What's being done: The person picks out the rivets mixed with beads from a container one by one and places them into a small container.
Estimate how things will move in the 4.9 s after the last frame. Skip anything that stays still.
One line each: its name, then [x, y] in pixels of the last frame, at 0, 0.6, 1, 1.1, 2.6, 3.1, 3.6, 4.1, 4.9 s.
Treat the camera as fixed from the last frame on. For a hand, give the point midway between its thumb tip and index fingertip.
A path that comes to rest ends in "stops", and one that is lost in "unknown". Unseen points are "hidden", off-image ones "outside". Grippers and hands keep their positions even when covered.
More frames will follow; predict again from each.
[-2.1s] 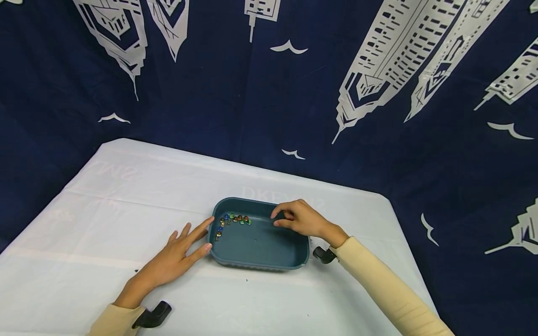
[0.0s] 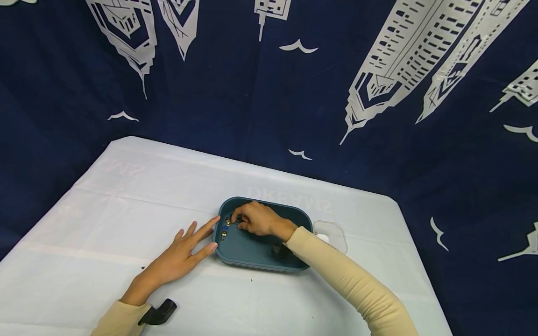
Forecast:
small metal rivet: hidden [234, 223] [234, 223] [234, 223] [245, 224] [254, 218] [275, 212] [295, 211] [316, 222]
right hand: [241, 225] [241, 224] [241, 224] [241, 224] [251, 223] [261, 216] [281, 212] [302, 212] [322, 222]

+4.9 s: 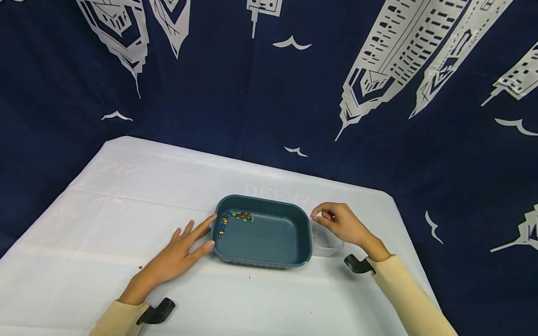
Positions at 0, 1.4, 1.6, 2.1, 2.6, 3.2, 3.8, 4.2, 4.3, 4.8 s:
small metal rivet: [313, 218] [324, 234] stops
right hand: [318, 218] [331, 225] [329, 224] [320, 223] [312, 221] [296, 222] [277, 225] [265, 225] [262, 225] [246, 222]

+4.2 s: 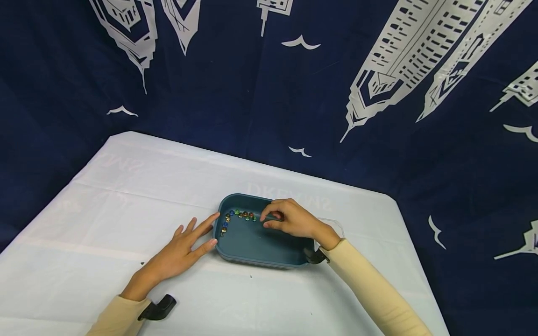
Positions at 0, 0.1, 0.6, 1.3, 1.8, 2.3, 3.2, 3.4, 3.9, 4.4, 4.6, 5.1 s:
small metal rivet: hidden hidden hidden hidden hidden [222, 235] [224, 232] [226, 232] [233, 228] [238, 227] [243, 225] [255, 225]
right hand: [268, 225] [265, 224] [249, 221] [231, 230] [227, 236] [227, 238] [229, 233] [232, 232] [239, 228] [245, 227] [248, 226] [260, 225]

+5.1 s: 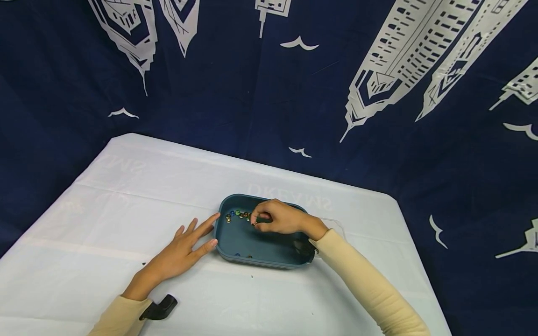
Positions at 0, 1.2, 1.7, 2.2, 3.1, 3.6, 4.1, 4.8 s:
small metal rivet: [254, 225] [291, 221] [301, 222] [311, 224] [323, 239] [323, 239] hidden hidden
right hand: [260, 225] [298, 222] [308, 223] [319, 226] [334, 228] [334, 227] [326, 228] [308, 223]

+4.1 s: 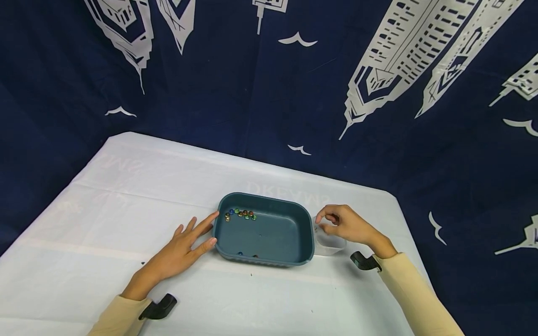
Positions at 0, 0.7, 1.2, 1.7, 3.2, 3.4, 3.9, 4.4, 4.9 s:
right hand: [325, 225] [308, 221] [295, 220] [280, 220] [237, 218] [234, 219] stops

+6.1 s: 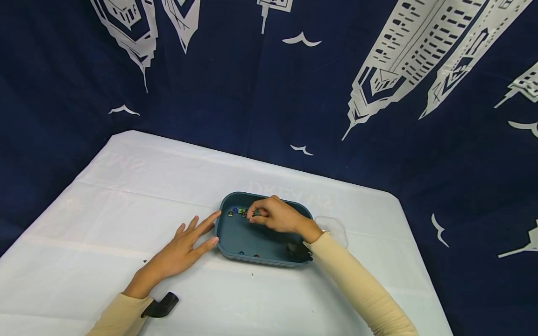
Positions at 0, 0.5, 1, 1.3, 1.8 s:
small metal rivet: [249, 220] [283, 216] [308, 221] [320, 224] hidden
right hand: [254, 219] [288, 217] [314, 223] [327, 226] unknown

